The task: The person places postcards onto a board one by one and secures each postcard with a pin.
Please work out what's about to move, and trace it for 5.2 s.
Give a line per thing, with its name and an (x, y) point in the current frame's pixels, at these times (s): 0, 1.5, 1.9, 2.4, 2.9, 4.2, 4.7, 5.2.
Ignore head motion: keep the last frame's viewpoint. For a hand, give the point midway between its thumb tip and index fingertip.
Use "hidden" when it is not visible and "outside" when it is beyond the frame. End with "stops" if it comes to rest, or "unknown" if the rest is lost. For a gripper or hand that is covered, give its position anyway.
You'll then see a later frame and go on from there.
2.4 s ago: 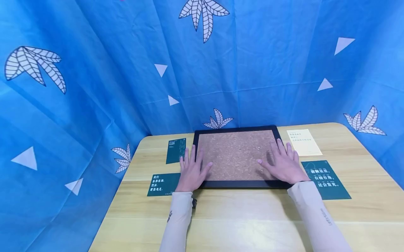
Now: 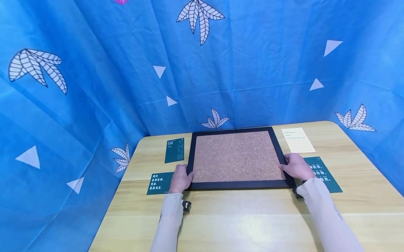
black-framed cork board: (237, 157) (238, 170) stops
left hand: (188, 169) (186, 185) (187, 181) (186, 172) stops
right hand: (280, 164) (284, 179) (285, 177) (286, 176) (287, 175) (312, 141) (311, 142) (305, 147)

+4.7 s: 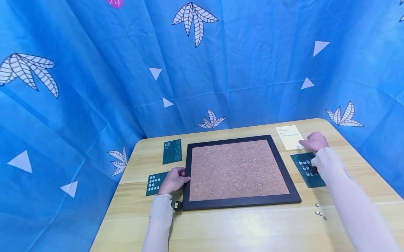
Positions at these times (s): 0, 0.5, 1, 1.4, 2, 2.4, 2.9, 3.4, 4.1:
pale yellow postcard: (291, 137) (290, 137) (291, 139) (292, 139) (292, 140) (292, 140) (291, 139) (290, 136) (283, 134)
right hand: (304, 140) (299, 145) (298, 146) (298, 148) (301, 145) (303, 144) (302, 141) (302, 139) (294, 136)

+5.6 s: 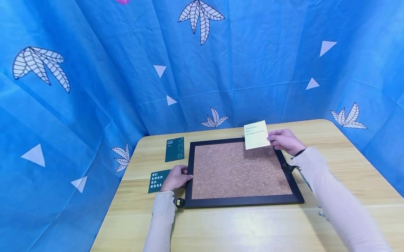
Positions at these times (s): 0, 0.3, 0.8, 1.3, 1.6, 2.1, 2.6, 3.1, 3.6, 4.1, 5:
pale yellow postcard: (256, 135) (252, 136) (241, 140) (232, 147) (229, 150) (228, 155) (228, 157) (227, 157) (225, 157) (220, 159) (213, 160)
right hand: (265, 137) (260, 139) (249, 142) (239, 149) (237, 153) (235, 157) (235, 159) (234, 159) (232, 160) (228, 161) (221, 164)

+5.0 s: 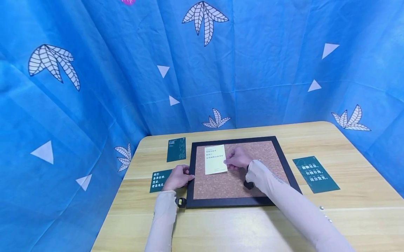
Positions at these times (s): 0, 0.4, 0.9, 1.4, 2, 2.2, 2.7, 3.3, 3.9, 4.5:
left hand: (189, 172) (189, 172) (189, 172) (189, 172) (189, 171) (188, 171) (192, 164) (200, 167) stops
right hand: (223, 163) (221, 164) (220, 165) (220, 165) (220, 165) (220, 165) (221, 165) (221, 165) (226, 161) (258, 157)

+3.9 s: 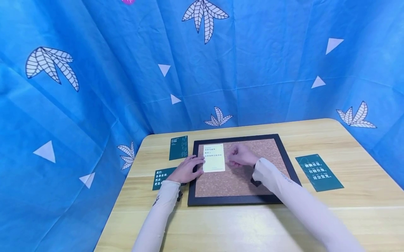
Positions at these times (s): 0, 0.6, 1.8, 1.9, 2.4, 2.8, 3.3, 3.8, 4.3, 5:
silver thumbtack: (325, 207) (325, 207) (325, 207) (325, 207) (325, 207) (325, 207) (323, 207) (321, 206) (313, 194) (299, 191)
right hand: (228, 160) (260, 157) (309, 188) (312, 193) (316, 202) (317, 208) (320, 211) (319, 207) (312, 196) (297, 193)

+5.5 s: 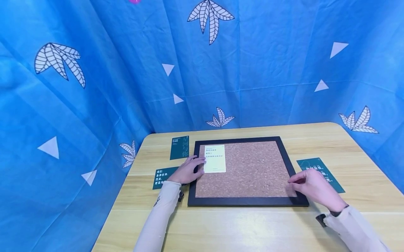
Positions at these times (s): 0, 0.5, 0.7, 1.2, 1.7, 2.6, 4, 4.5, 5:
silver thumbtack: (289, 182) (273, 167) (268, 161) (255, 150) (245, 145) (235, 142) (223, 145) stops
right hand: (287, 186) (271, 170) (267, 164) (253, 153) (244, 147) (233, 143) (224, 147) stops

